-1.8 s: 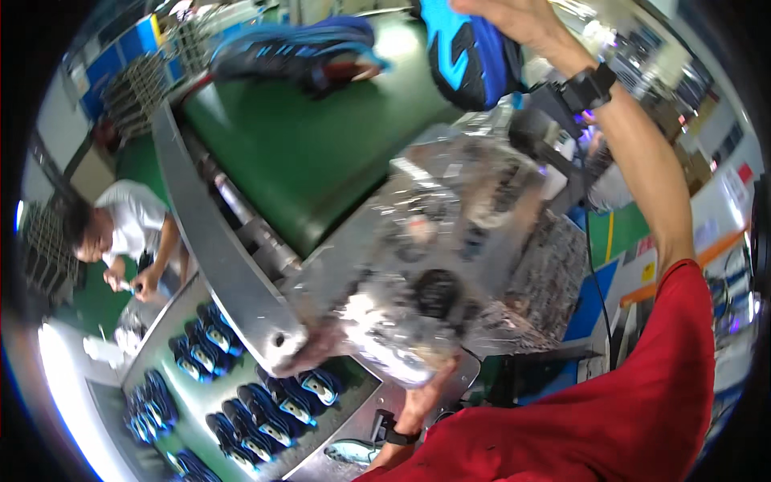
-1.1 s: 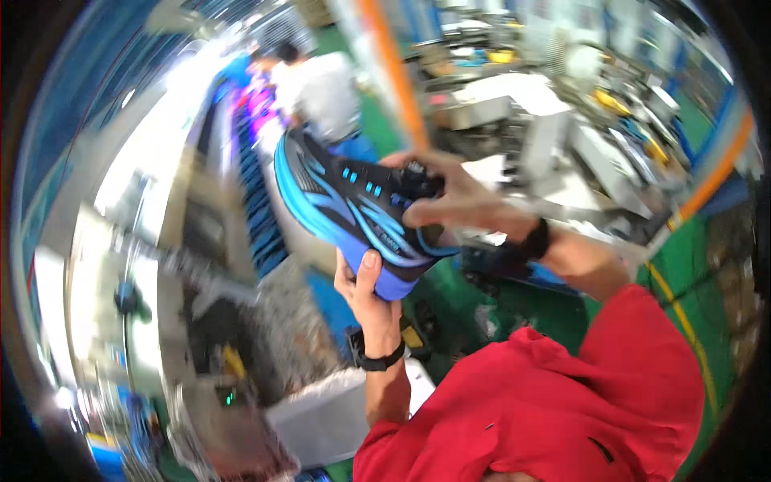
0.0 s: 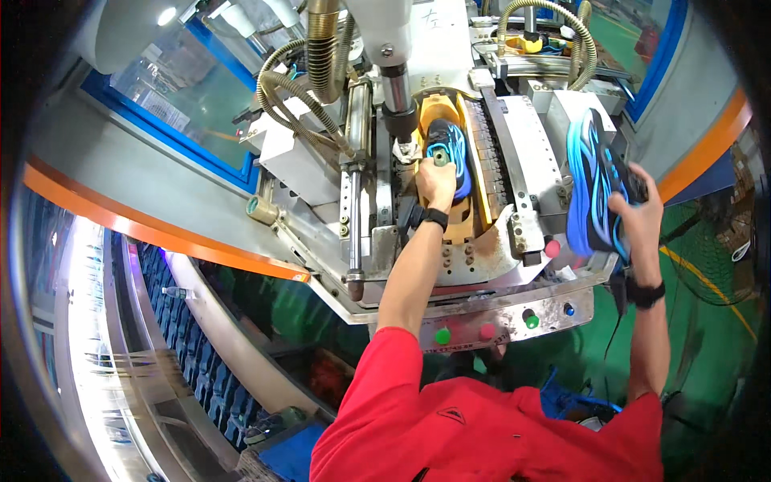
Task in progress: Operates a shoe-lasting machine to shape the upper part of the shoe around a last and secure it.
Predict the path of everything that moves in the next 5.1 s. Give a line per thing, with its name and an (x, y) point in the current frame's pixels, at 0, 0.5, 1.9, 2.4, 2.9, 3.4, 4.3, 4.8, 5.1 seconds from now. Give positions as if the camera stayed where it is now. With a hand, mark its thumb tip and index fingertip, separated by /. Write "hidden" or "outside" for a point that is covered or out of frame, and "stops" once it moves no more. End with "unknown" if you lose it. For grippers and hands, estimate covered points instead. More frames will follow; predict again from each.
black and blue sneaker: (600, 187) (447, 157) (465, 168) (465, 168) (465, 168) (465, 168) (465, 168) (447, 148) (443, 152)
black and blue sneaker: (447, 157) (371, 305) outside outside outside outside stops
black and blue sneaker: hidden hidden hidden hidden hidden hidden (425, 344) (593, 219) (591, 157)
left hand: (447, 166)/(442, 169) (364, 351)/(366, 332) outside outside outside outside (432, 384)/(405, 351) (457, 164)/(441, 165) (438, 164)/(433, 167)
right hand: (616, 195)/(626, 166) (446, 140)/(457, 125) (221, 448)/(213, 446) unknown

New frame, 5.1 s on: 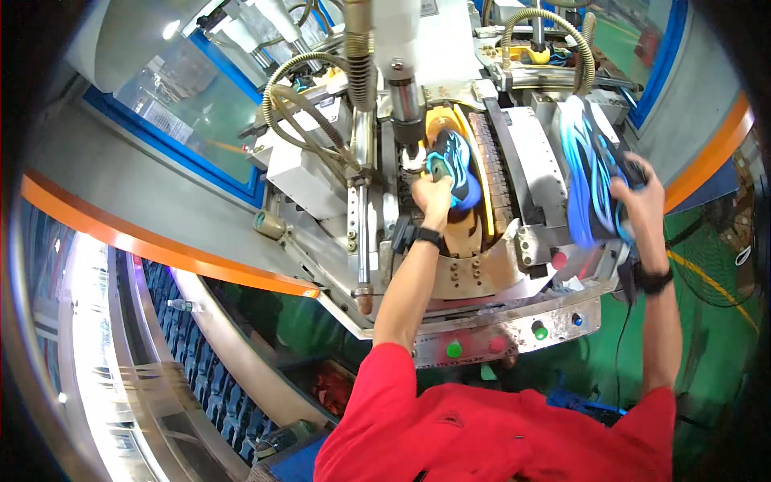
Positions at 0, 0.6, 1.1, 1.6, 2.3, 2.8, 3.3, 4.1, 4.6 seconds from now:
black and blue sneaker: (453, 169) (365, 351) (387, 427) outside outside outside outside stops
black and blue sneaker: (599, 172) (454, 180) (441, 195) stops
black and blue sneaker: hidden hidden hidden hidden hidden hidden hidden outside (590, 272)
left hand: (447, 180)/(442, 183) (360, 404)/(361, 390) (401, 458)/(397, 450) outside outside outside outside (380, 458)/(356, 421) (465, 210)/(445, 206)
right hand: (615, 182)/(624, 158) (445, 156)/(451, 146) (425, 327)/(422, 323) (387, 337)/(386, 335) unknown

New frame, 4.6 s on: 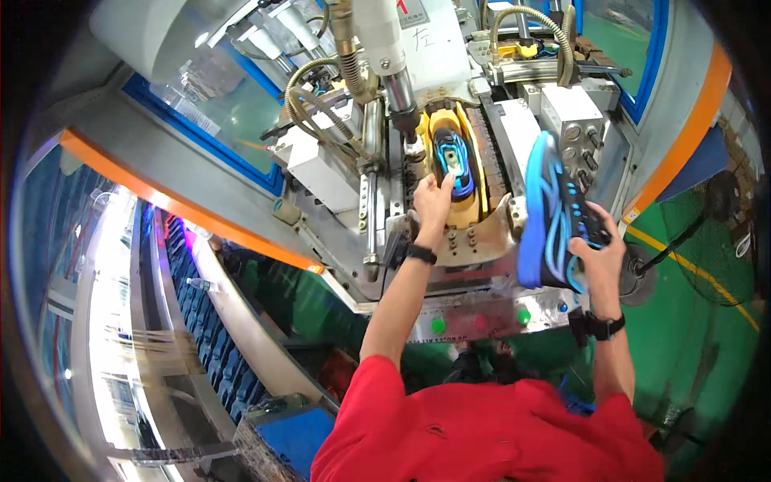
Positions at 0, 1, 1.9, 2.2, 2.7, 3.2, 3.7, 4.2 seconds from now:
black and blue sneaker: (452, 160) (308, 307) (368, 470) outside outside outside outside outside
black and blue sneaker: (557, 217) (437, 176) (407, 215) (407, 215) hidden hidden hidden hidden
black and blue sneaker: hidden hidden outside outside outside outside outside (240, 439)
left hand: (451, 178)/(435, 177) (317, 365)/(321, 351) (394, 473)/(392, 468) outside outside outside outside outside/(228, 457)
right hand: (574, 242)/(586, 207) (438, 152)/(448, 138) (408, 308)/(404, 306) (239, 383)/(230, 383) outside outside unknown

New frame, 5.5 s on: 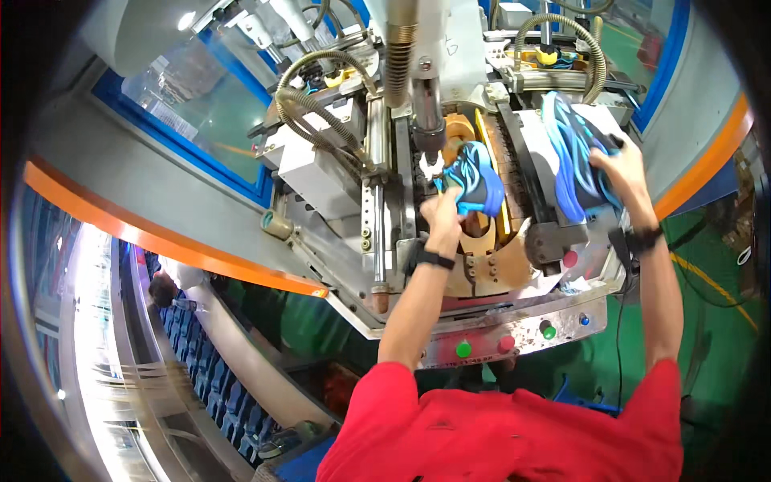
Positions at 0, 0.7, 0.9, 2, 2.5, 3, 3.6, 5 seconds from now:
black and blue sneaker: (473, 178) (350, 397) (375, 429) outside outside outside hidden hidden
black and blue sneaker: (581, 157) (470, 185) (464, 182) stops
black and blue sneaker: (131, 415) (131, 415) (131, 415) (131, 415) (131, 415) (131, 415) outside (285, 477)
left hand: (458, 188)/(456, 194) (362, 435)/(359, 427) (390, 451)/(390, 443) outside outside outside outside outside
right hand: (597, 157)/(606, 137) (459, 169)/(463, 151) (444, 288)/(443, 287) outside unknown

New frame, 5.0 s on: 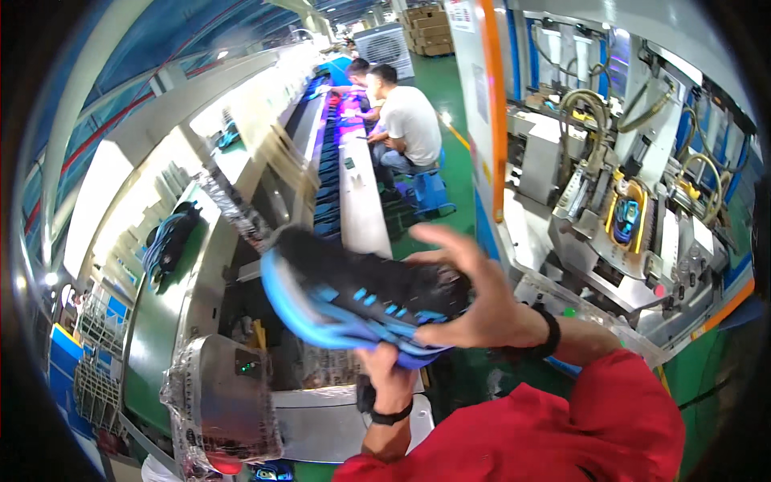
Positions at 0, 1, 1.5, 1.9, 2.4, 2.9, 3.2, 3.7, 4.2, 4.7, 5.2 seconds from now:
black and blue sneaker: (625, 221) (637, 212) (641, 210) (614, 200) (576, 240) (587, 259) (579, 265) (571, 288) (458, 424) outside outside
black and blue sneaker: (361, 299) (690, 308) (695, 245) (630, 218) stops
left hand: (385, 346)/(376, 308) (624, 221)/(617, 221) (615, 222)/(613, 224) (560, 252)/(557, 254) (514, 292)/(511, 293) (526, 308)/(520, 310) (521, 311)/(512, 312) (520, 339)/(516, 336) (449, 440)/(448, 441) outside outside
right hand: (426, 335)/(424, 235) (695, 319)/(708, 312) (702, 247)/(711, 241) (634, 205)/(641, 202) (615, 234)/(619, 225) (561, 298)/(562, 294) (661, 131)/(669, 124) (635, 125)/(640, 114) (554, 194)/(553, 185) (411, 136)/(402, 127) (147, 297)/(143, 286)

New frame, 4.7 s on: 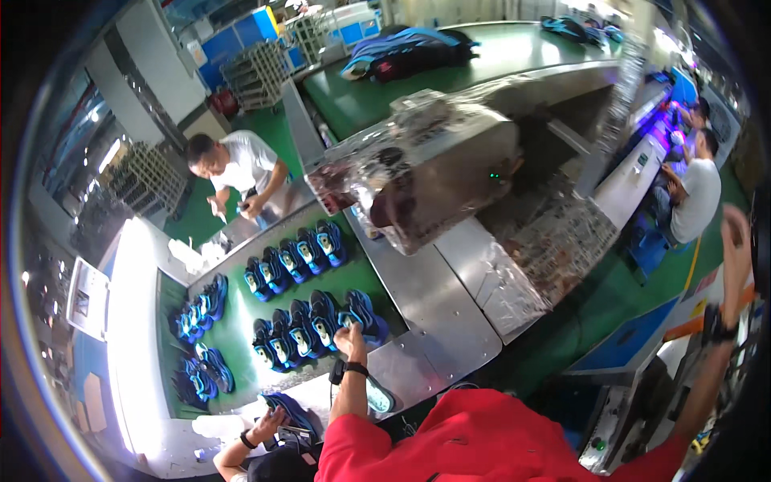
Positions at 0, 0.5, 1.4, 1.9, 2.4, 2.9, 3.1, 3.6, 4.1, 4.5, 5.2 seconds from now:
black and blue sneaker: (363, 318) (345, 298) hidden hidden hidden hidden hidden hidden (348, 323) stops
black and blue sneaker: (672, 468) (672, 468) (672, 468) (672, 468) (672, 468) (672, 468) (671, 467) (662, 383) (600, 410) (547, 421) (537, 396)
black and blue sneaker: (407, 53) (407, 53) (619, 137) (671, 432) hidden hidden hidden (676, 462) hidden hidden hidden
left hand: (356, 325)/(352, 330) (361, 319)/(352, 325) (522, 223)/(584, 243) (655, 424)/(659, 421) unknown
right hand: (729, 229)/(731, 217) (452, 39)/(452, 30) (688, 146)/(675, 131) unknown

